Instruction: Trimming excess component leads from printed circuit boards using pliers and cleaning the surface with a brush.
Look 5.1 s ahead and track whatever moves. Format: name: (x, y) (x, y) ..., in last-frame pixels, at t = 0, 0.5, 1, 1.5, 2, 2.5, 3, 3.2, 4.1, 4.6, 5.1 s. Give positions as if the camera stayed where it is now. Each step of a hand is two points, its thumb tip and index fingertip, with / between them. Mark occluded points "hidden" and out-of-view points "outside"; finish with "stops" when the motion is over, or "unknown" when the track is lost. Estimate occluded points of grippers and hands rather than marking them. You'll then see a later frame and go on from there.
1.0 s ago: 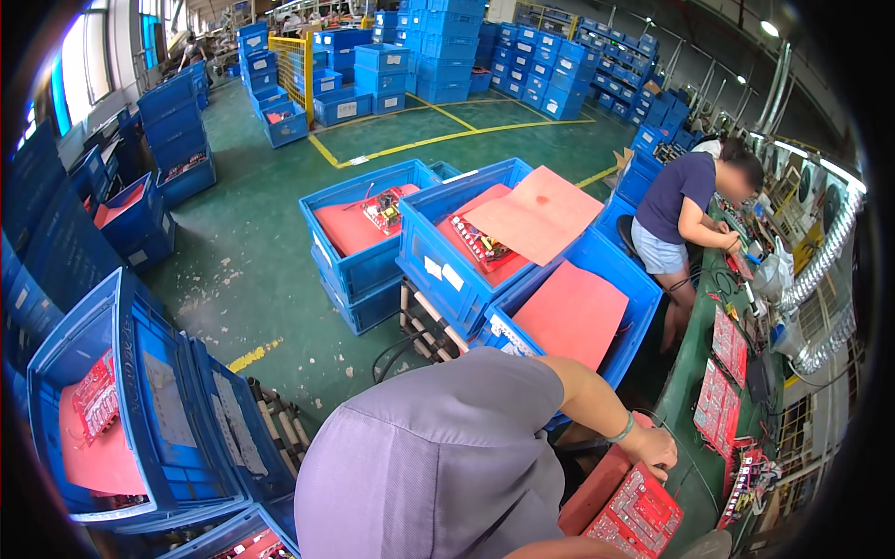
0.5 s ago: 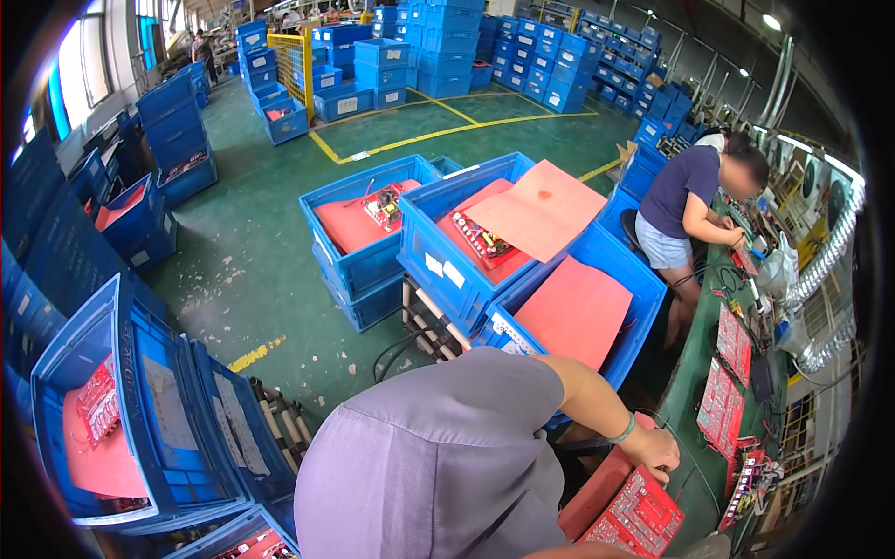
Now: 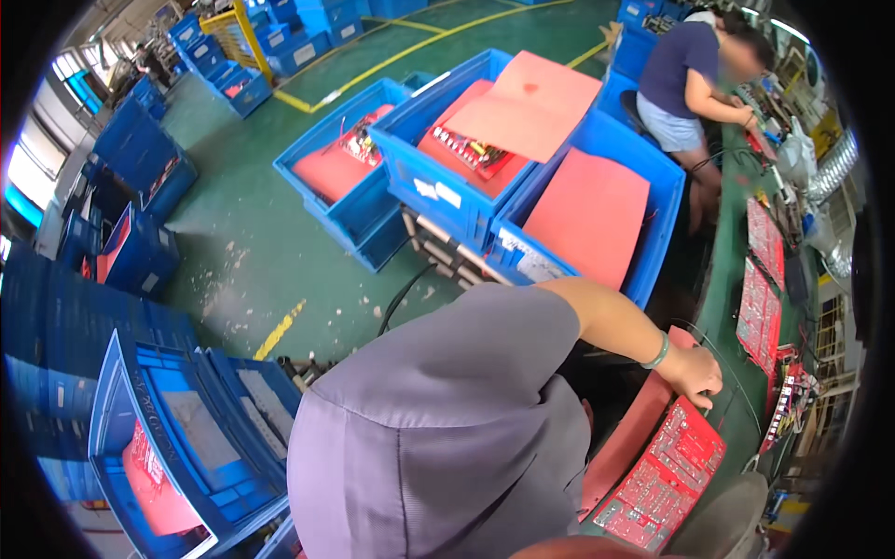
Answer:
red printed circuit board: (663, 481) (663, 481) (663, 481) (663, 481) (663, 481) (669, 475) (664, 452) (665, 451) (669, 456) stops
cutting pliers with black and orange handles: hidden hidden hidden hidden hidden outside outside outside (644, 551) (653, 544) (644, 536)
left hand: (702, 405)/(701, 388) (709, 418)/(706, 403) (711, 417)/(710, 404) (706, 401)/(706, 398) (695, 393)/(695, 388) (687, 436)/(688, 440) (679, 383)/(683, 391) (679, 382)/(683, 391) (677, 384)/(692, 389) (680, 384)/(694, 389) (693, 400)/(694, 409)
right hand: (580, 408)/(580, 401) (590, 417)/(590, 411) (584, 416)/(584, 410) (580, 441)/(580, 435) (549, 451)/(558, 450) (531, 556)/outside (535, 556)/outside outside outside outside (631, 555)/(647, 556)

